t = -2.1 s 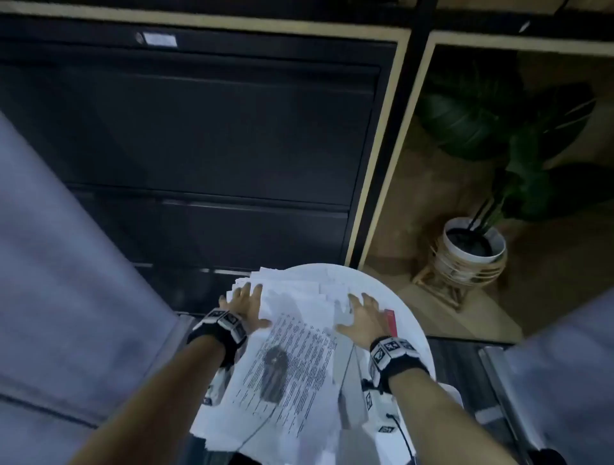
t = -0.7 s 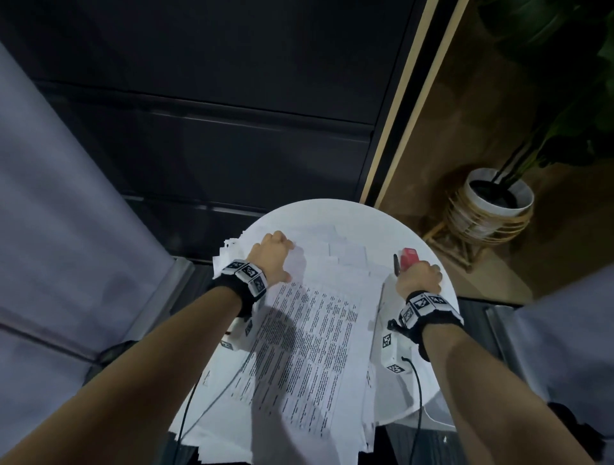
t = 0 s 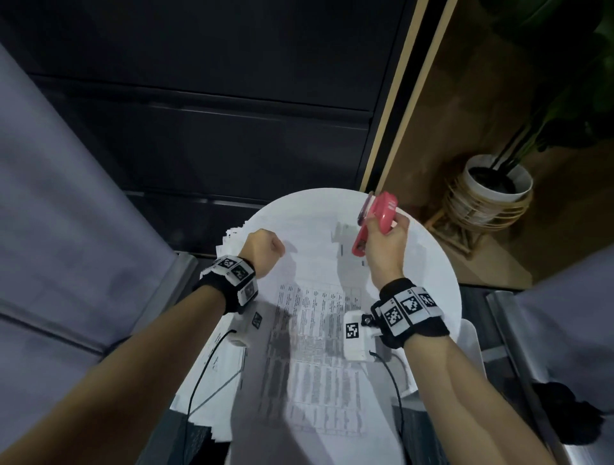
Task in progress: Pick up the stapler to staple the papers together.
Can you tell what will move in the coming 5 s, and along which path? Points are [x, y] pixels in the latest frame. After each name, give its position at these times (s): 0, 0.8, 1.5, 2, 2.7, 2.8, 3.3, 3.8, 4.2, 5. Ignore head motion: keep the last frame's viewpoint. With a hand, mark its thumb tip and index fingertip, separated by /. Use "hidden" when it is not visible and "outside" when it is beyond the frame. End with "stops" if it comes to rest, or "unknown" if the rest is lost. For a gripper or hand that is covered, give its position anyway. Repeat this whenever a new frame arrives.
red stapler: [374, 223] [310, 302] [302, 298] [299, 292] [342, 280] [350, 283] [349, 286] [317, 267] [409, 260] [379, 265]
set of printed sheets: [315, 355] [322, 390] [322, 397] [325, 393] [311, 357] [313, 357] [283, 332] [267, 324] [375, 299] [417, 297]
left hand: [273, 248]/[279, 255] [285, 291]/[281, 284] [281, 288]/[270, 280] [281, 289]/[273, 285] [269, 265]/[258, 263] [275, 279]/[261, 268] [250, 280]/[239, 277] [233, 263]/[233, 262] [353, 244]/[349, 239] [241, 257]/[214, 233]
right hand: [372, 214]/[384, 210] [292, 279]/[300, 294] [293, 281]/[304, 286] [293, 278]/[301, 279] [346, 254]/[341, 264] [354, 258]/[349, 266] [349, 260]/[345, 269] [322, 241]/[317, 247] [417, 237]/[410, 241] [380, 238]/[375, 245]

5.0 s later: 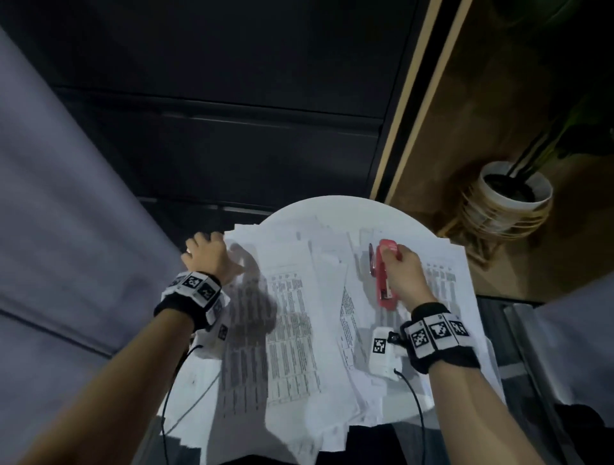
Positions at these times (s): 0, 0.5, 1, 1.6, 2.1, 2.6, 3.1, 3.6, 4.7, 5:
red stapler: [385, 273] [292, 304] [293, 304] [295, 299] [269, 290] [267, 284] [263, 275] [264, 279] [415, 271] [465, 270]
set of printed sheets: [269, 340] [269, 340] [247, 357] [248, 355] [258, 363] [272, 352] [280, 352] [276, 352] [255, 258] [377, 285]
left hand: [243, 264]/[217, 239] [218, 285]/[200, 253] [219, 271]/[214, 267] [217, 258]/[199, 255] [237, 265]/[242, 259] [244, 258]/[243, 263] [242, 265]/[228, 274] [242, 267]/[223, 273] [207, 249]/[211, 236] [332, 263]/[335, 255]
right hand: [385, 246]/[380, 253] [280, 274]/[279, 284] [280, 276]/[280, 286] [288, 270]/[285, 277] [255, 261]/[256, 261] [261, 258]/[265, 258] [255, 259]/[260, 256] [259, 257]/[260, 255] [430, 247]/[422, 245] [484, 246]/[478, 244]

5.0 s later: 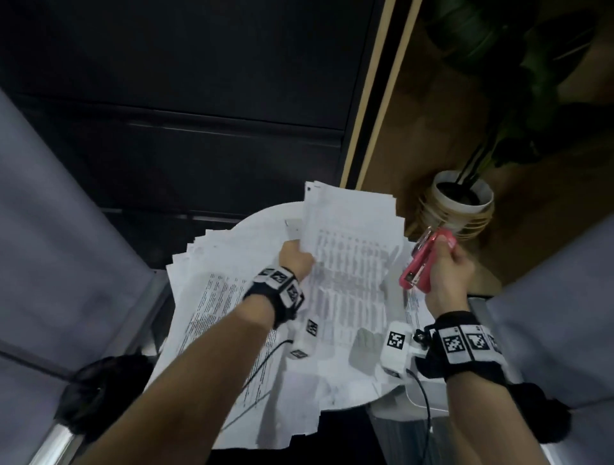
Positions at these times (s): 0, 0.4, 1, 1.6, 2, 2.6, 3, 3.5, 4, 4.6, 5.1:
red stapler: [425, 260] [388, 285] [367, 294] [366, 295] [339, 282] [272, 301] [269, 296] [265, 291] [262, 291] [259, 281] [256, 283]
set of printed sheets: [350, 280] [394, 311] stops
set of printed sheets: [221, 326] [221, 326] [221, 326] [249, 347] [263, 353] [257, 370] [258, 373] [269, 364] [278, 356] [283, 352] [288, 351]
left hand: [308, 260]/[311, 254] [281, 254]/[263, 229] [233, 288]/[201, 254] [242, 270]/[239, 268] [238, 287]/[224, 269] [257, 277]/[240, 279] [247, 280]/[227, 274] [245, 279]/[236, 278] [248, 279]/[233, 279] [241, 273]/[231, 276] [242, 278]/[230, 282]
right hand: [439, 238]/[434, 237] [391, 264]/[386, 268] [362, 270]/[361, 281] [360, 268]/[358, 281] [335, 258]/[331, 260] [254, 276]/[256, 289] [264, 269]/[267, 282] [259, 266]/[259, 276] [254, 263]/[253, 271] [245, 265]/[245, 264] [243, 263]/[242, 271]

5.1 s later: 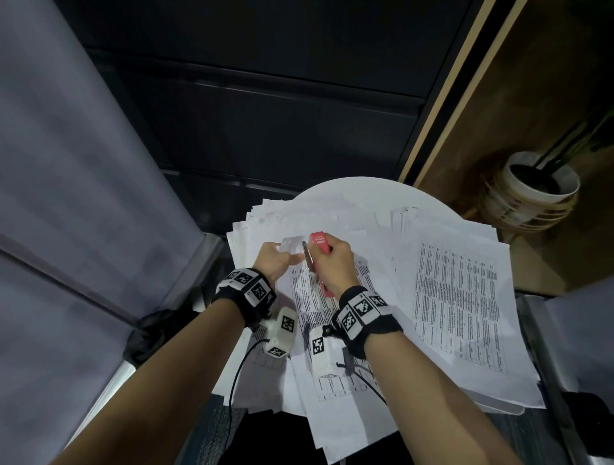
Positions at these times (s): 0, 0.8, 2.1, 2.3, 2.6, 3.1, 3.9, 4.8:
red stapler: [319, 261] [404, 247] [437, 292] [436, 291] [437, 291] [375, 270] [332, 280] [323, 281]
set of printed sheets: [342, 331] [315, 284] [466, 306] stops
set of printed sheets: hidden hidden [311, 307] [313, 315] [319, 331] [314, 352] [312, 357] [328, 357]
left hand: [303, 254]/[289, 257] [275, 267]/[271, 263] [288, 261]/[261, 230] [283, 255]/[270, 241] [300, 256]/[285, 255] [285, 274]/[289, 260] [305, 254]/[294, 255] [302, 255]/[280, 246]
right hand: [307, 239]/[305, 247] [410, 221]/[406, 219] [425, 261]/[425, 271] [424, 261]/[423, 270] [426, 261]/[425, 273] [372, 243]/[365, 246] [323, 250]/[320, 264] [313, 250]/[310, 265]

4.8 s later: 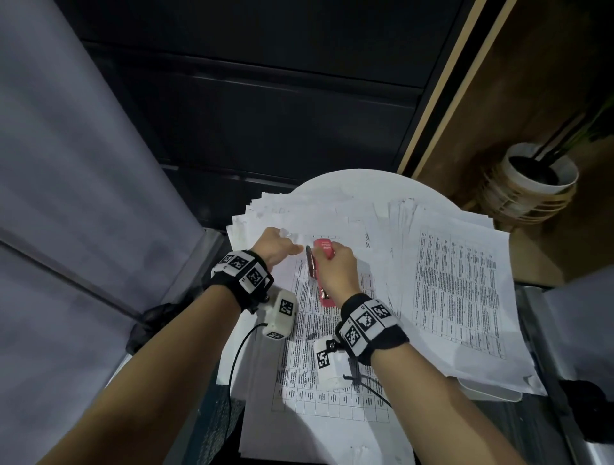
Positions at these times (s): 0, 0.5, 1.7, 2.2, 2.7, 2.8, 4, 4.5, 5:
red stapler: [322, 270] [318, 264] [425, 242] [528, 250] [434, 275] [431, 275] [423, 274] [424, 275] [414, 264]
set of printed sheets: [328, 345] [334, 332] [306, 235] [436, 266] [454, 284] stops
set of printed sheets: hidden hidden [324, 291] [324, 291] [324, 291] [324, 291] [319, 322] [324, 332] [330, 325]
left hand: [302, 246]/[280, 238] [298, 249]/[289, 250] [249, 229]/[254, 230] [390, 232]/[387, 225] [273, 240]/[256, 223] [271, 248]/[254, 227] [284, 234]/[275, 232] [275, 247]/[273, 244] [287, 247]/[293, 238]
right hand: [312, 240]/[310, 255] [307, 237]/[305, 247] [435, 214]/[430, 211] [545, 225]/[540, 220] [433, 248]/[427, 255] [426, 247]/[421, 258] [420, 248]/[419, 263] [422, 249]/[420, 264] [412, 235]/[407, 250]

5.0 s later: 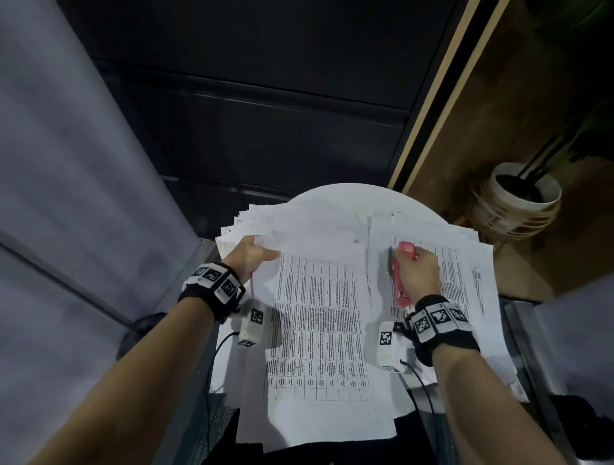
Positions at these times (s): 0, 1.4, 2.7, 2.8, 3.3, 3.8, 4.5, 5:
red stapler: [401, 273] [318, 279] [387, 259] [399, 260] [511, 263] [482, 280] [419, 282] [390, 270]
set of printed sheets: [318, 328] [316, 344] [302, 291] [298, 293] [385, 230] [445, 291] stops
set of printed sheets: hidden hidden hidden hidden [308, 311] [308, 311] [303, 304] [308, 340]
left hand: [280, 255]/[286, 246] [296, 259]/[269, 256] [266, 252]/[258, 253] [267, 269]/[258, 266] [340, 210]/[349, 201] [356, 226]/[340, 201] [270, 240]/[260, 228] [278, 262]/[260, 246]
right hand: [400, 246]/[394, 260] [309, 252]/[307, 271] [388, 237]/[383, 237] [402, 237]/[396, 237] [528, 238]/[521, 236] [490, 255]/[483, 255] [418, 255]/[413, 264] [384, 247]/[378, 252]

